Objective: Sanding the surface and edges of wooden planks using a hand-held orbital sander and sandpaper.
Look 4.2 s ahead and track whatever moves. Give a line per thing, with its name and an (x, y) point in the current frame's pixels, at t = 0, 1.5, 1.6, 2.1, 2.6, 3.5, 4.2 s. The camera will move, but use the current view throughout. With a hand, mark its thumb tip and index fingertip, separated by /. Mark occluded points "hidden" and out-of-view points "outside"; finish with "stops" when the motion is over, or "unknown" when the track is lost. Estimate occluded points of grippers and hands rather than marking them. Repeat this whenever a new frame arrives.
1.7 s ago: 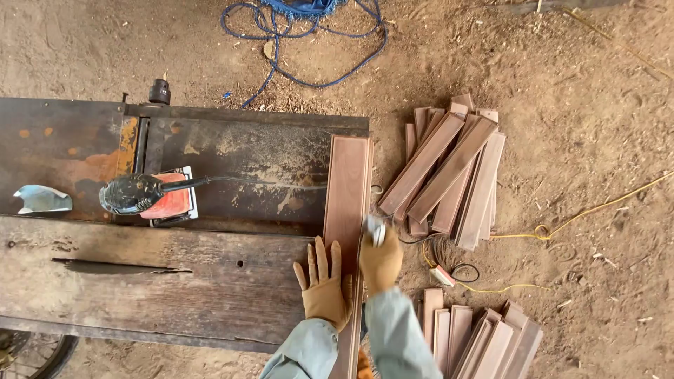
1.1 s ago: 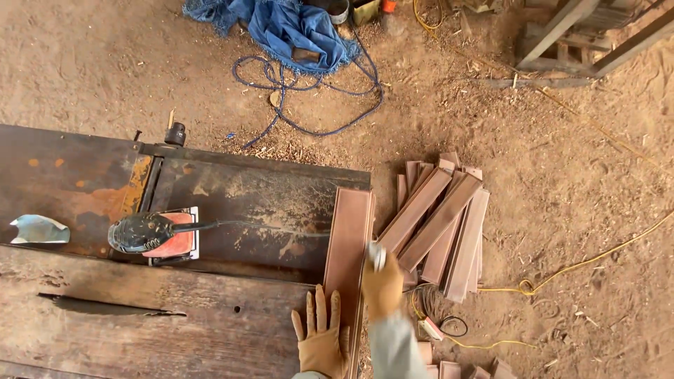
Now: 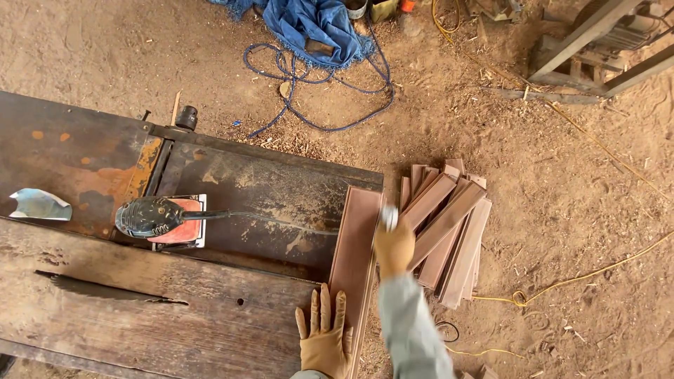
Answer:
folded grey sandpaper: (388, 217) (362, 375) outside outside outside outside outside
right hand: (386, 220)/(389, 221) (354, 369)/(361, 370) (351, 378)/outside outside outside outside outside

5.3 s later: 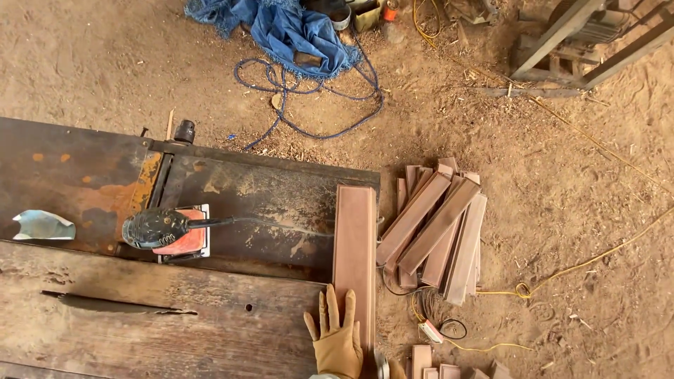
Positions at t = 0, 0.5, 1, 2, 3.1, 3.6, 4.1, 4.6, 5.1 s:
long reddish wooden plank: (354, 300) (355, 308) (352, 302) (354, 302) (356, 287) (355, 283) (355, 291) (363, 283) (360, 285)
folded grey sandpaper: (382, 366) (382, 197) (384, 324) (381, 298) outside (385, 369) (386, 324) (399, 263) (392, 275)
left hand: (355, 321)/(349, 292) (359, 328)/(352, 296) (354, 321)/(348, 289) (356, 324)/(348, 285) (359, 307)/(354, 278) (358, 306)/(352, 279) (359, 310)/(352, 281) (365, 312)/(357, 280) (359, 317)/(355, 277)
right hand: (377, 328)/(385, 324) (382, 203)/(388, 205) (378, 326)/(383, 318) (375, 303)/(387, 302) outside (385, 359)/(387, 373) (378, 321)/(383, 323) (394, 264)/(399, 266) (388, 277)/(394, 277)

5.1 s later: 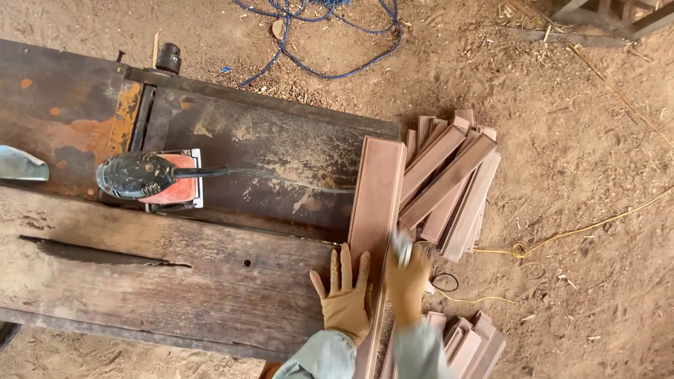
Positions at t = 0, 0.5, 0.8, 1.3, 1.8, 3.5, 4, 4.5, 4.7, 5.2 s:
long reddish wooden plank: (369, 261) (370, 265) (369, 261) (370, 260) (370, 258) (357, 270) (343, 351) (343, 321) (351, 296) (357, 312)
folded grey sandpaper: (400, 247) (404, 217) (382, 375) (395, 293) (399, 263) outside outside outside outside (398, 366)
left hand: (364, 293)/(363, 253) (371, 285)/(365, 254) (370, 279)/(368, 249) (370, 279)/(367, 250) (371, 275)/(366, 243) (319, 338)/(330, 268) (309, 347)/(372, 351) (315, 307)/(372, 336) (326, 272)/(386, 292) (379, 296)/(357, 251)
right hand: (396, 249)/(403, 249) (400, 219)/(402, 221) (377, 362)/(385, 364) (388, 295)/(394, 295) (392, 264)/(398, 264) outside outside/(421, 372) outside (349, 377)/(350, 360) (394, 361)/(392, 360)

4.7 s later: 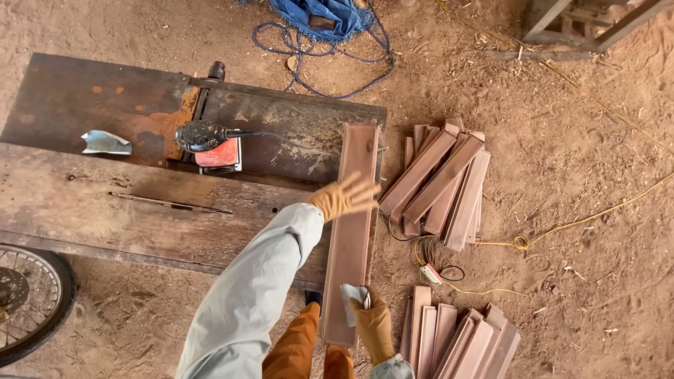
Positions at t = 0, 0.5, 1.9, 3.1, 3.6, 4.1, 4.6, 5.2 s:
long reddish wooden plank: (351, 232) (353, 228) (366, 204) (366, 193) (366, 192) (366, 192) (364, 200) (362, 198)
folded grey sandpaper: (355, 302) (397, 297) (398, 216) (397, 176) (397, 152) (395, 144) (387, 245) (394, 218)
left hand: (328, 208)/(376, 214) (368, 211)/(350, 183) (371, 208)/(360, 180) (371, 204)/(358, 176) (373, 202)/(358, 176) (372, 200)/(358, 174) (368, 197)/(358, 171) (367, 197)/(357, 171)
right hand: (353, 297)/(354, 288) (393, 292)/(392, 294) (388, 215)/(388, 216) (391, 172)/(393, 167) (391, 152)/(393, 147) (392, 143)/(394, 143) (380, 238)/(382, 243) (384, 214)/(385, 213)

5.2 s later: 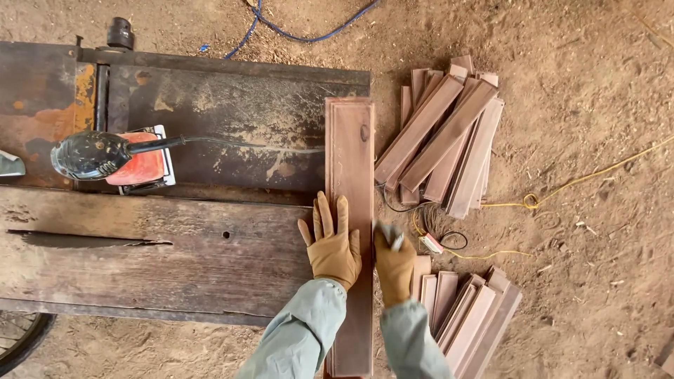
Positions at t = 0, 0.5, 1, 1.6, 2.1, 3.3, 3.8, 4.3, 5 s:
long reddish wooden plank: (350, 234) (347, 232) (347, 231) (349, 230) (351, 225) (357, 222) (356, 224) (351, 228) (300, 243)
folded grey sandpaper: (391, 237) (380, 245) (379, 256) (369, 325) (363, 330) (385, 174) (381, 266) (349, 332) (389, 376)
left hand: (356, 230)/(342, 197) (353, 229)/(336, 198) (354, 232)/(338, 199) (353, 228)/(344, 197) (352, 224)/(345, 195) (352, 230)/(342, 194) (353, 229)/(342, 196) (291, 377)/(264, 344) (311, 331)/(302, 323)
right hand: (378, 232)/(379, 230) (368, 239)/(371, 235) (369, 252)/(373, 244) (373, 332)/(371, 307) (364, 346)/(371, 328) (383, 181)/(399, 158) (379, 278)/(387, 247) (339, 330)/(345, 322) (388, 371)/(392, 363)

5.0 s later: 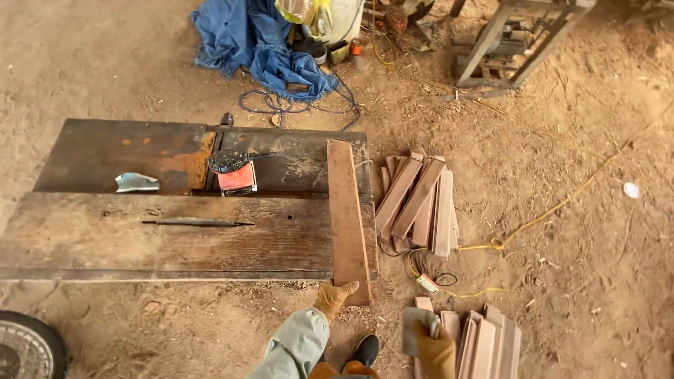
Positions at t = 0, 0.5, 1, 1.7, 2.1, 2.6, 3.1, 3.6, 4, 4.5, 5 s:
long reddish wooden plank: (347, 219) (349, 230) (352, 231) (364, 235) (342, 243) (341, 235) (338, 231) (334, 229) (330, 242) (326, 247) (330, 249)
folded grey sandpaper: (419, 330) (354, 295) (323, 308) (249, 278) (244, 266) (208, 303) (248, 277) (270, 252) (258, 259) (310, 244) (313, 235)
left hand: (356, 284)/(347, 287) (329, 298)/(331, 270) (324, 318)/(329, 316) (245, 289)/(250, 288) (240, 281)/(248, 280) (239, 327)/(223, 316) (261, 311)/(248, 289) (253, 273)/(261, 258) (236, 278)/(238, 285) stops
right hand: (418, 323)/(420, 320) (349, 310)/(350, 281) (338, 296)/(331, 305) (349, 319)/(355, 298) (310, 309)/(311, 307) (338, 243)/(345, 261) (407, 181)/(414, 195) (272, 289)/(276, 264) (269, 268)/(256, 248) (330, 254)/(337, 225) (347, 227)/(351, 221)

